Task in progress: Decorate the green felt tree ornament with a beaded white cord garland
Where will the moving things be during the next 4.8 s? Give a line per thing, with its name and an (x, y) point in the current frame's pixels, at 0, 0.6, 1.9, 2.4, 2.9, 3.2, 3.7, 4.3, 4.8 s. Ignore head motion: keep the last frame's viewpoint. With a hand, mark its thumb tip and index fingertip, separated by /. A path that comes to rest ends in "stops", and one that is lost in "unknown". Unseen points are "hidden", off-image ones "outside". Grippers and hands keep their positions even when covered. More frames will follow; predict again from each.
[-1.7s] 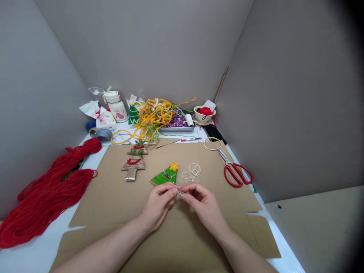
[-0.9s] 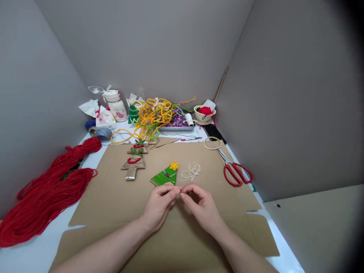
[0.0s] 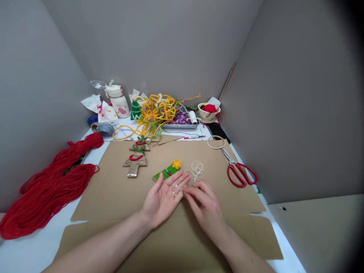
white cord with beads: (195, 171) (195, 171) (195, 171) (194, 171) (194, 174) (193, 182) (230, 210) (208, 192) (244, 194)
left hand: (164, 173)/(183, 171) (164, 173)/(181, 170) (169, 177)/(183, 174) (186, 195)/(185, 194) (192, 208)/(191, 206) (200, 220)/(195, 218) (197, 194)/(200, 194) (206, 187)/(205, 187) (200, 184)/(201, 184)
right hand: (188, 193)/(182, 191) (191, 192)/(185, 191) (188, 189)/(188, 191) (183, 199)/(188, 193) (190, 203)/(190, 204) (213, 196)/(212, 203) unknown

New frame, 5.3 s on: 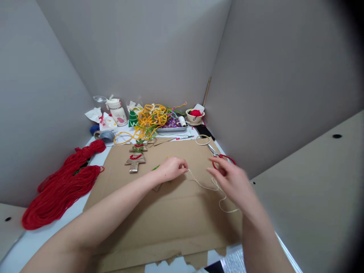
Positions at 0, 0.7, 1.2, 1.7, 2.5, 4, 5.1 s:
green felt tree ornament with yellow flower: (157, 168) (157, 168) (157, 168) (157, 168) (170, 178) (161, 166) (165, 173)
white cord with beads: (209, 187) (202, 177) (208, 174) (212, 181) (213, 179) (195, 161) (196, 177)
left hand: (188, 170)/(188, 171) (191, 169)/(190, 169) (184, 174)/(184, 175) (200, 162)/(200, 160) (177, 170)/(178, 163) (164, 165)/(159, 168) (168, 176)/(158, 168)
right hand: (209, 169)/(208, 162) (193, 159)/(195, 164) (203, 155)/(205, 159) (200, 158)/(201, 162) (208, 155)/(210, 160) (202, 131)/(204, 138) (206, 163)/(209, 170)

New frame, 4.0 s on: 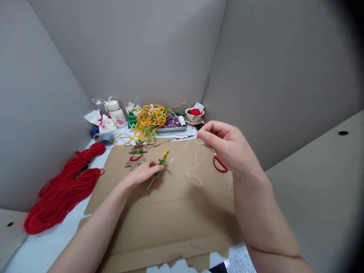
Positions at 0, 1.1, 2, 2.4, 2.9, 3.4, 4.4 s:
green felt tree ornament with yellow flower: (160, 167) (165, 174) (163, 173) (167, 179) (171, 183) (176, 190) (187, 189)
white cord with beads: (193, 163) (195, 178) (194, 162) (196, 156) (195, 122) (191, 122) (191, 121)
left hand: (163, 166)/(159, 169) (168, 177)/(158, 169) (165, 177)/(166, 174) (170, 184)/(167, 183) (176, 187)/(172, 186) (181, 194)/(183, 190) (189, 190)/(190, 190)
right hand: (200, 132)/(202, 139) (206, 164)/(208, 171) (218, 136)/(221, 142) (214, 125)/(217, 130) (211, 66)/(213, 75) (198, 66)/(203, 74) (196, 63)/(203, 71)

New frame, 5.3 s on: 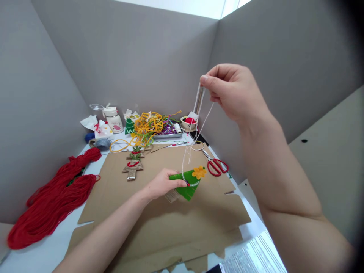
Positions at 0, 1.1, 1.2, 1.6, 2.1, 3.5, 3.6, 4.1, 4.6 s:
green felt tree ornament with yellow flower: (186, 184) (166, 162) (165, 161) (163, 159) (163, 158) (164, 160) stops
white cord with beads: (193, 129) (206, 129) (207, 132) (212, 139) (212, 152) (176, 183) (172, 185) (163, 185) (163, 185)
left hand: (188, 183)/(188, 184) (165, 161)/(166, 161) (164, 160)/(165, 160) (162, 158)/(164, 158) (162, 157)/(163, 157) (164, 160)/(164, 161) stops
right hand: (202, 79)/(205, 86) (219, 116)/(220, 121) (222, 120)/(223, 125) (229, 135)/(229, 139) (228, 151)/(229, 155) (182, 194)/(184, 201) (177, 198)/(179, 205) (162, 203)/(164, 208) (162, 202)/(163, 208)

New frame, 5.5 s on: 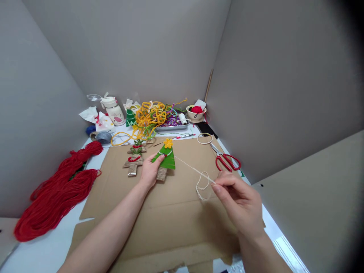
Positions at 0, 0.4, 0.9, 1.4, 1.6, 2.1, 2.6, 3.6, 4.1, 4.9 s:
green felt tree ornament with yellow flower: (166, 158) (165, 157) (166, 159) (166, 159) (167, 160) (166, 160) (166, 162) (167, 164) (169, 165) (170, 166)
white cord with beads: (203, 180) (205, 176) (205, 177) (203, 177) (204, 176) (206, 179) (208, 179) (204, 178) (212, 170) (211, 170)
left hand: (164, 156)/(164, 153) (164, 156)/(163, 153) (166, 157)/(165, 154) (166, 157)/(165, 154) (167, 158)/(166, 155) (166, 157)/(166, 156) (166, 157)/(166, 157) (168, 159)/(168, 159) stops
right hand: (215, 187)/(215, 190) (222, 176)/(222, 179) (227, 165)/(227, 169) (216, 178)/(215, 180) (219, 174)/(218, 176) (217, 163)/(218, 167) (219, 163)/(221, 166) (206, 162)/(199, 155) (183, 161)/(181, 164) (183, 162)/(181, 164)

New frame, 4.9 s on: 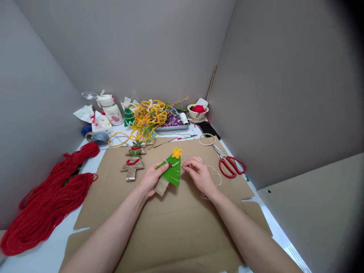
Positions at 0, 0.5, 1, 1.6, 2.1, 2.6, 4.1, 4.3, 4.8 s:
green felt tree ornament with yellow flower: (171, 171) (171, 170) (170, 171) (171, 172) (171, 172) (171, 173) (173, 174) (173, 175) (175, 177)
left hand: (170, 165)/(171, 164) (169, 165)/(172, 164) (169, 165)/(172, 165) (169, 165)/(172, 165) (169, 166)/(172, 165) (171, 166)/(172, 165) (172, 169)/(173, 167) (173, 170)/(173, 168) (176, 172)/(175, 169)
right hand: (185, 166)/(183, 169) (185, 167)/(183, 170) (184, 168)/(183, 171) (184, 169)/(183, 172) (185, 169)/(183, 171) (186, 168)/(184, 171) (187, 171)/(184, 174) (186, 172)/(185, 176) (187, 175)/(184, 178)

